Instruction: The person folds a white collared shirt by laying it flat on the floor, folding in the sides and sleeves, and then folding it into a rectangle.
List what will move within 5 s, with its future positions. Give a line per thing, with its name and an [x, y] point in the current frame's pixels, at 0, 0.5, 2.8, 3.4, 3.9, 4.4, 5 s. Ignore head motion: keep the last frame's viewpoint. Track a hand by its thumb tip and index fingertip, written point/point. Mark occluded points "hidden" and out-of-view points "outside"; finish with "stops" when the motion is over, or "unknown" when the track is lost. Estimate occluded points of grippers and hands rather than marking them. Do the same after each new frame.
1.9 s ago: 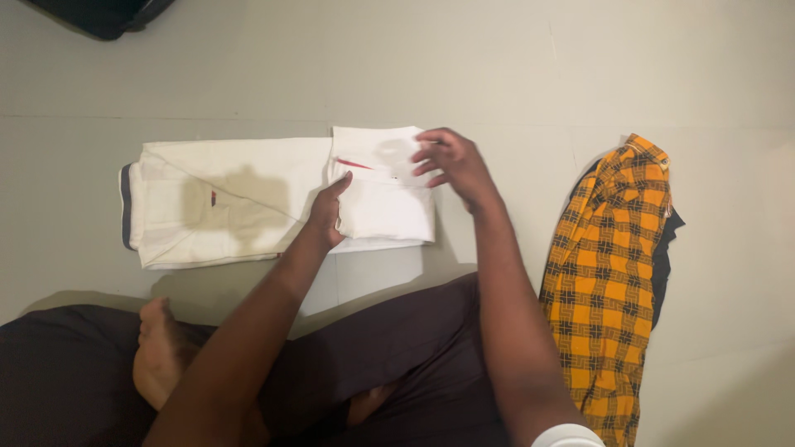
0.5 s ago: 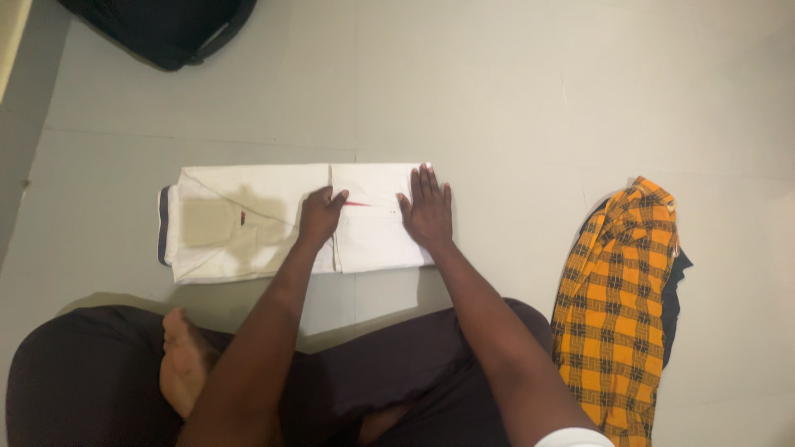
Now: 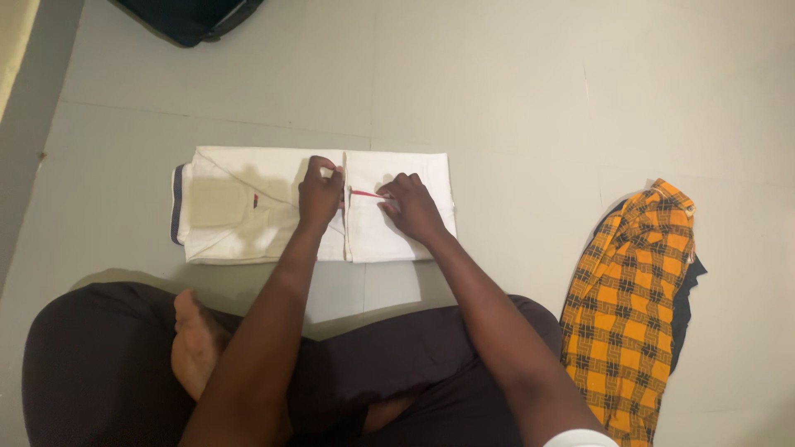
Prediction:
white collared shirt: [316, 206] [318, 204] [325, 205] [325, 205] [328, 198] [368, 207] [362, 208]
left hand: [339, 173]/[333, 174] [355, 186]/[346, 198] [395, 210]/[380, 176] [397, 206]/[383, 171] [399, 202]/[381, 167] [384, 199]/[367, 173] [306, 175]/[346, 172]

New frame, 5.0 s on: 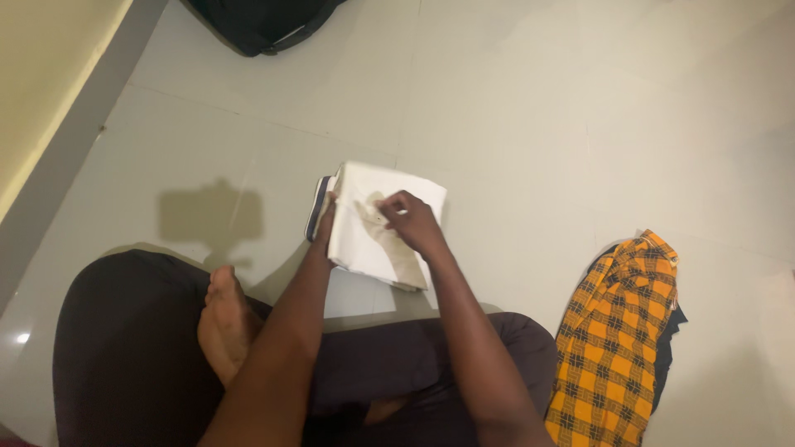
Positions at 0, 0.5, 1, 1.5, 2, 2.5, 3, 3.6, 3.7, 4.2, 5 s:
white collared shirt: [379, 226] [382, 222] [398, 228] [419, 229] [408, 236] [399, 233] [394, 225] [401, 236] [398, 235] [400, 231] [392, 240]
left hand: [330, 191]/[364, 195] [354, 189]/[355, 187] [358, 213]/[357, 204] [369, 181]/[384, 186] [375, 192]/[360, 174] [367, 194]/[356, 169] [361, 179]/[350, 177] [354, 253]/[337, 243] [351, 256]/[337, 245] [350, 249]/[333, 241] [357, 197]/[345, 192]
right hand: [386, 205]/[393, 204] [403, 220]/[409, 199] [431, 208]/[433, 200] [406, 293]/[394, 266] [577, 196]/[565, 177] [442, 235]/[451, 237] [443, 203]/[450, 204] [434, 260]/[446, 255] [433, 260]/[443, 256] [435, 259]/[444, 256] [435, 218]/[443, 220]

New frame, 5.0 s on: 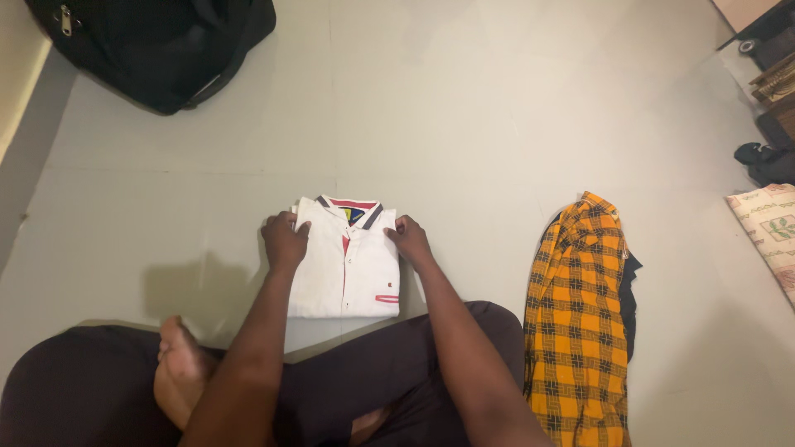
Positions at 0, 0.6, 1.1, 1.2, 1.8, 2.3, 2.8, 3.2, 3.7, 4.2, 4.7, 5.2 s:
left hand: [306, 225]/[294, 222] [298, 218]/[290, 209] [329, 232]/[301, 206] [329, 232]/[301, 206] [332, 239]/[301, 214] [340, 253]/[309, 227] stops
right hand: [386, 230]/[395, 230] [381, 222]/[394, 207] [353, 238]/[365, 209] [354, 238]/[365, 210] [351, 247]/[363, 225] [364, 280]/[370, 251] [363, 282]/[372, 252] [369, 266]/[383, 233] [459, 201]/[467, 185] [512, 216]/[515, 216] [408, 257]/[404, 243] [534, 207]/[541, 200]

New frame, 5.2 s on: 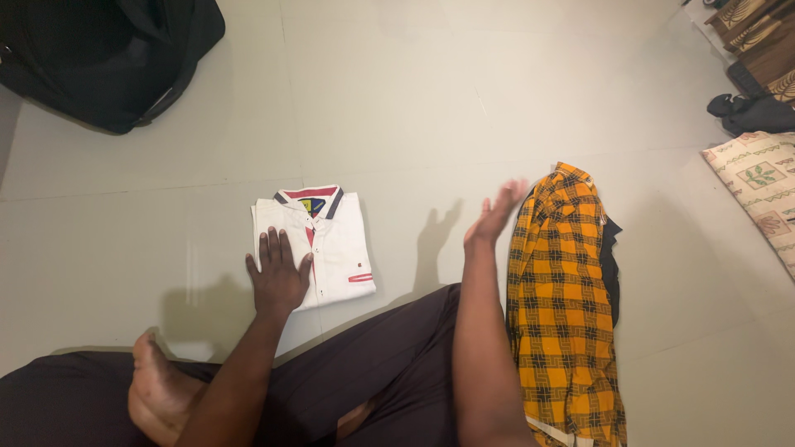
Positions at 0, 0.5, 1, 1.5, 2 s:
white collared shirt: [312, 246] [309, 253] [321, 247] [318, 227] [330, 222]
left hand: [309, 256]/[279, 233] [288, 263]/[247, 252] [298, 256]/[269, 244] [287, 254]/[264, 228] [313, 257]/[319, 245]
right hand: [497, 182]/[506, 174] [357, 233]/[373, 222] [356, 232]/[368, 229] [357, 228]/[370, 197] [350, 231]/[350, 225]

